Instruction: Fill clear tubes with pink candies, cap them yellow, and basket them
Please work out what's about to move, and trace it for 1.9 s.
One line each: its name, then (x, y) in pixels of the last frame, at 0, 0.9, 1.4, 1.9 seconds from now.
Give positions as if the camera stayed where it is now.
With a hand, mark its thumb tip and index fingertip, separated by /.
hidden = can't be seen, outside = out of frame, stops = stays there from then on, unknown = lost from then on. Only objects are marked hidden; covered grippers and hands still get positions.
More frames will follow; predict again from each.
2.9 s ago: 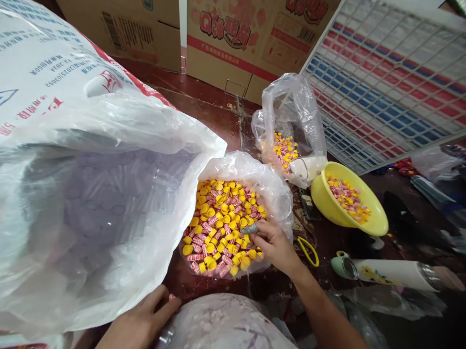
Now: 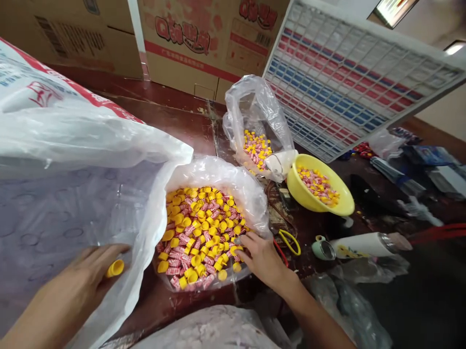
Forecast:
pink candy with yellow cap: (115, 269) (165, 282) (92, 284) hidden
clear candy tube with yellow cap: hidden (190, 273) (101, 273) hidden
left hand: (115, 266)/(127, 255) (192, 273)/(195, 274) (83, 286)/(106, 281) unknown
right hand: (238, 250)/(238, 250) (172, 308)/(182, 269) (236, 240)/(238, 242) (226, 261)/(226, 259)

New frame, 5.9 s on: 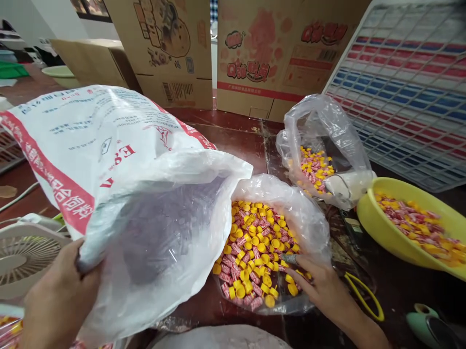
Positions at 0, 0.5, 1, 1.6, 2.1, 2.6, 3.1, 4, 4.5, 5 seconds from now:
clear candy tube with yellow cap: hidden hidden (220, 286) (259, 298) (249, 307) (139, 269) (170, 273) (231, 322) (196, 293) (169, 271)
clear candy tube with yellow cap: hidden hidden hidden hidden hidden hidden (183, 260) (245, 309) (209, 282) (181, 261)
right hand: (290, 268)/(290, 273) (306, 271)/(305, 280) (294, 279)/(291, 275) (268, 293)/(276, 298) (268, 280)/(278, 287) (298, 284)/(294, 280) (295, 287)/(292, 288) (251, 303)/(259, 300) (277, 270)/(281, 270) (287, 276)/(292, 282)

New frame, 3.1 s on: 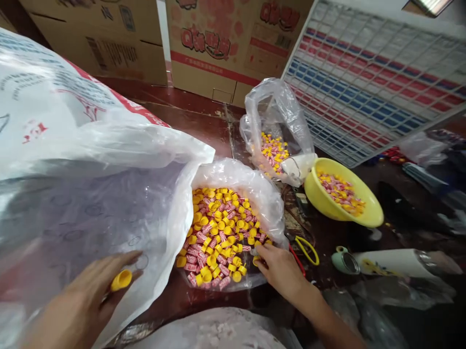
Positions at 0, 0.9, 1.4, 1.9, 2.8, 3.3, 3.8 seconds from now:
clear candy tube with yellow cap: (121, 281) (197, 310) (155, 294) (117, 279) (132, 320) hidden hidden
clear candy tube with yellow cap: (138, 262) (211, 293) (171, 278) (134, 265) (151, 296) hidden hidden
left hand: (131, 274)/(140, 253) (186, 313)/(208, 285) unknown
right hand: (259, 259)/(256, 260) (216, 286)/(225, 281) (243, 249)/(246, 248) (250, 252)/(255, 256) (197, 297)/(211, 285) (239, 248)/(242, 249) (236, 252)/(242, 254)

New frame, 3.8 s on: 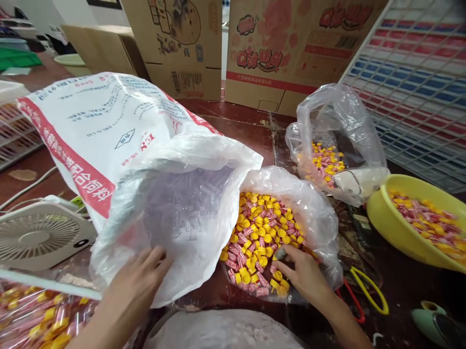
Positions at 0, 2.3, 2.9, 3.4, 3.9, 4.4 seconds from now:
clear candy tube with yellow cap: hidden hidden (233, 277) (229, 263) (182, 244) (181, 234)
clear candy tube with yellow cap: hidden hidden (248, 274) (246, 261) (189, 234) (188, 224)
right hand: (274, 261)/(281, 264) (280, 254)/(278, 252) (270, 257)/(267, 249) (236, 292)/(247, 253) (270, 263)/(274, 243) (274, 259)/(275, 259)

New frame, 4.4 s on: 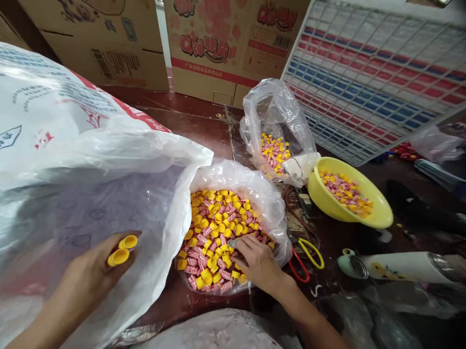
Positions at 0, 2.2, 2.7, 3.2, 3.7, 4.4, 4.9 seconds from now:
clear candy tube with yellow cap: hidden hidden (142, 285) (182, 278) (152, 240) (177, 294) (174, 279)
clear candy tube with yellow cap: hidden hidden hidden hidden hidden (200, 283) (189, 275)
left hand: (133, 250)/(137, 239) (94, 296)/(123, 274) (157, 280)/(156, 270) (189, 286)/(192, 278) (139, 238)/(154, 240) (200, 291)/(203, 283) (203, 276)/(201, 281)
right hand: (235, 253)/(235, 254) (231, 263)/(228, 265) (215, 256)/(218, 244) (168, 307)/(175, 261) (237, 242)/(237, 249) (211, 266)/(219, 279) (179, 301)/(182, 265)

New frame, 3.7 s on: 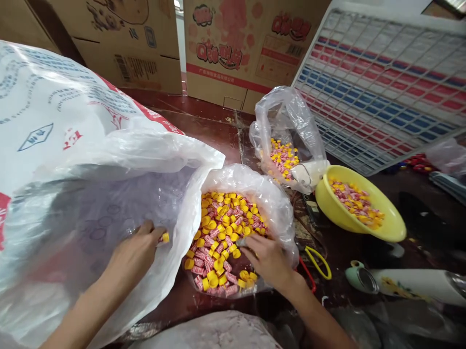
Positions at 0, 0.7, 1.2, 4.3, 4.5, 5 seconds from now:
clear candy tube with yellow cap: (163, 238) (188, 292) (187, 276) hidden hidden hidden
clear candy tube with yellow cap: hidden (211, 283) (201, 274) hidden hidden hidden
left hand: (152, 234)/(165, 238) (210, 290)/(213, 283) (216, 275)/(212, 281) unknown
right hand: (244, 245)/(245, 252) (221, 267)/(229, 280) (190, 298)/(195, 264) (232, 255)/(234, 263) (214, 272)/(218, 273) (249, 262)/(247, 265)

